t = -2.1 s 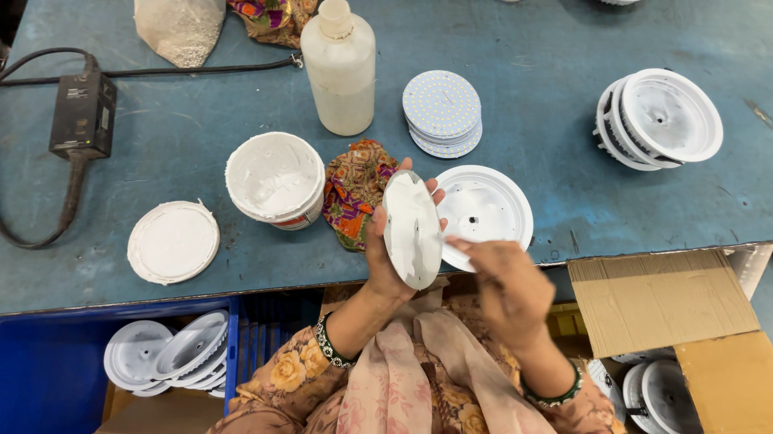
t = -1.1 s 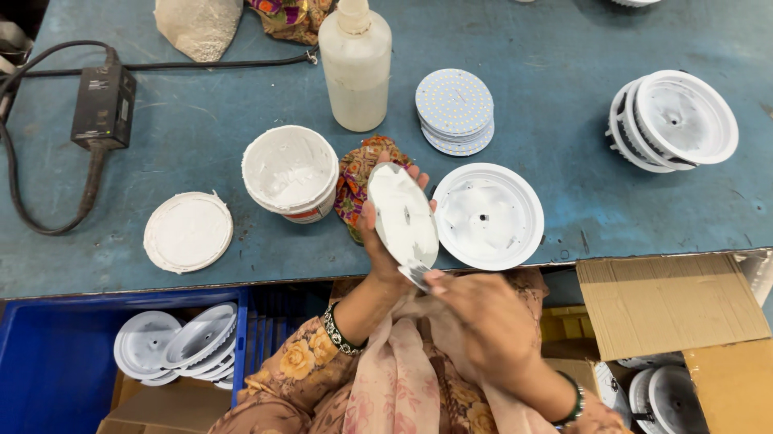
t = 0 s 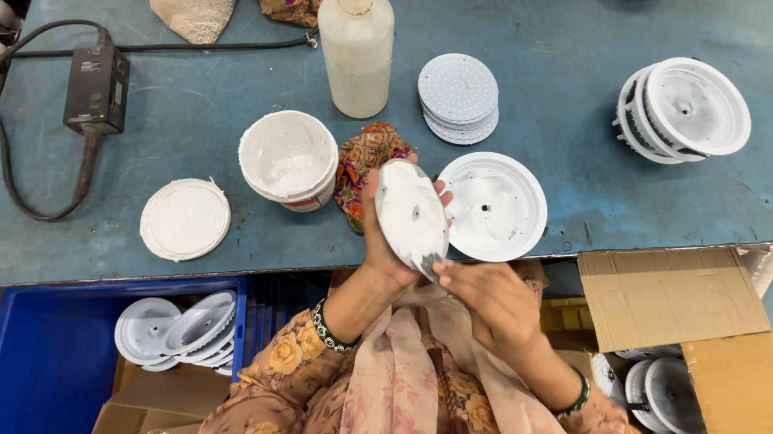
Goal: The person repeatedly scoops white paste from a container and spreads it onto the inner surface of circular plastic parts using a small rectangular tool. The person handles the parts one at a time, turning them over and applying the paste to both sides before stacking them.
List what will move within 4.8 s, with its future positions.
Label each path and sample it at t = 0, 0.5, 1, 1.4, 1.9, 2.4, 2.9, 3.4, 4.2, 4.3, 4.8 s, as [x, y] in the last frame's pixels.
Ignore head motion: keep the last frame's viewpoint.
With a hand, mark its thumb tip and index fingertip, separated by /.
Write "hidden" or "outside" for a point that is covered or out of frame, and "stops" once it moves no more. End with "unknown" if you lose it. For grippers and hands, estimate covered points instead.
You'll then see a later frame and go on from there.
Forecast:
small metal scraper: [431, 266] [450, 235] [464, 261] [467, 270] [603, 252] [604, 247] [601, 210] [618, 204] [578, 212] stops
round LED board: [411, 213] [418, 215] [413, 210] [406, 206] [497, 206] [487, 209] [474, 210] [502, 48] [449, 9] stops
white round plastic housing: [489, 206] [489, 206] [489, 206] [489, 206] [489, 206] [496, 207] [473, 214] [501, 49] [449, 10] stops
white round plastic housing: [696, 106] [696, 106] [696, 106] [696, 106] [696, 106] [696, 106] [696, 106] [696, 106] [704, 96] [713, 98] [713, 46]
left hand: [366, 176]/[413, 158] [374, 173]/[430, 155] [363, 173]/[411, 161] [369, 203]/[385, 144] [526, 244]/[539, 170] [497, 267]/[482, 231] [447, 261]/[463, 250] [503, 79]/[510, 72] [627, 157]/[650, 142] [629, 152]/[653, 147] [618, 108]/[628, 100]
right hand: [469, 283]/[448, 274] [487, 250]/[469, 239] [503, 279]/[484, 268] [515, 297]/[495, 282] [621, 273]/[622, 265] [621, 267]/[627, 258] [608, 224]/[610, 228] [580, 194]/[578, 189] [599, 217]/[593, 209] [598, 219]/[595, 211] [606, 208]/[606, 187]

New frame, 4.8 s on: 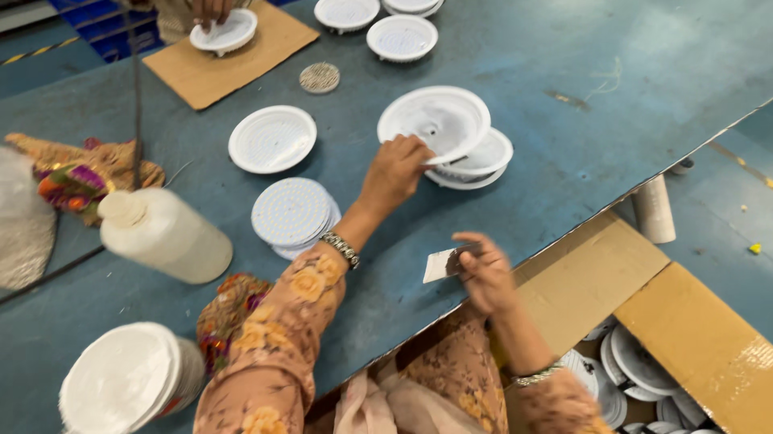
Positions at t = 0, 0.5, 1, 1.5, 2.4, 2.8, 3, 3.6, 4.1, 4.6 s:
small metal scraper: [444, 264] [448, 390] outside [423, 324] [365, 288] [266, 296] [184, 325] [141, 356] [152, 361] [111, 375]
white round plastic housing: [434, 125] [370, 291] [363, 299] [366, 297] [370, 302] [352, 311] stops
left hand: [429, 166]/[431, 159] [368, 338]/[379, 327] [367, 345]/[376, 337] [371, 345]/[379, 337] [332, 302]/[325, 291] [314, 321]/[298, 300] [275, 390]/[264, 369] [214, 416]/[174, 398] stops
right hand: [463, 251]/[456, 231] [431, 411]/[374, 375] [351, 433]/[297, 423] [434, 334]/[399, 317] [395, 306]/[367, 300] [289, 298]/[265, 291] [208, 323]/[185, 315] [162, 347]/[143, 362] [173, 362]/[170, 364] [124, 368]/[104, 373]

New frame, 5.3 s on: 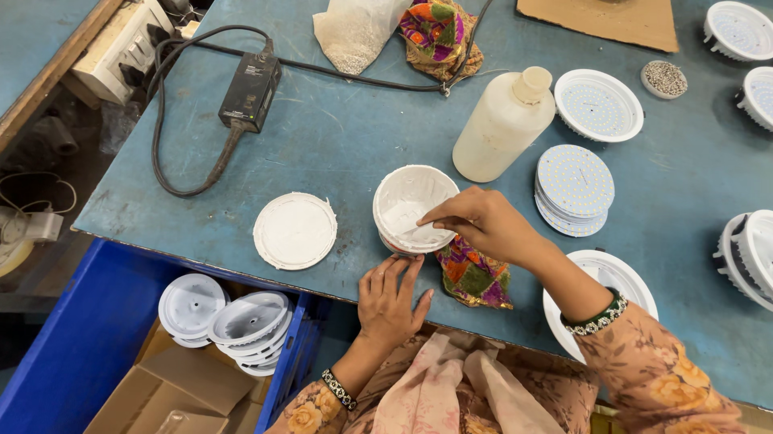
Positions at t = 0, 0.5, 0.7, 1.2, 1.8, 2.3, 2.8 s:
small metal scraper: [425, 227] [434, 226] [456, 209] [465, 224] [599, 207] [678, 317] [595, 296]
left hand: [431, 289]/[418, 255] [429, 289]/[418, 256] [427, 288]/[417, 256] [426, 286]/[416, 257] [422, 292]/[413, 266] [543, 291]/[540, 268] [562, 276]/[562, 261]
right hand: [441, 227]/[423, 219] [451, 226]/[438, 219] [469, 205]/[459, 198] [475, 218]/[466, 210] [617, 217]/[611, 200] [697, 328]/[696, 314] [618, 325]/[606, 304]

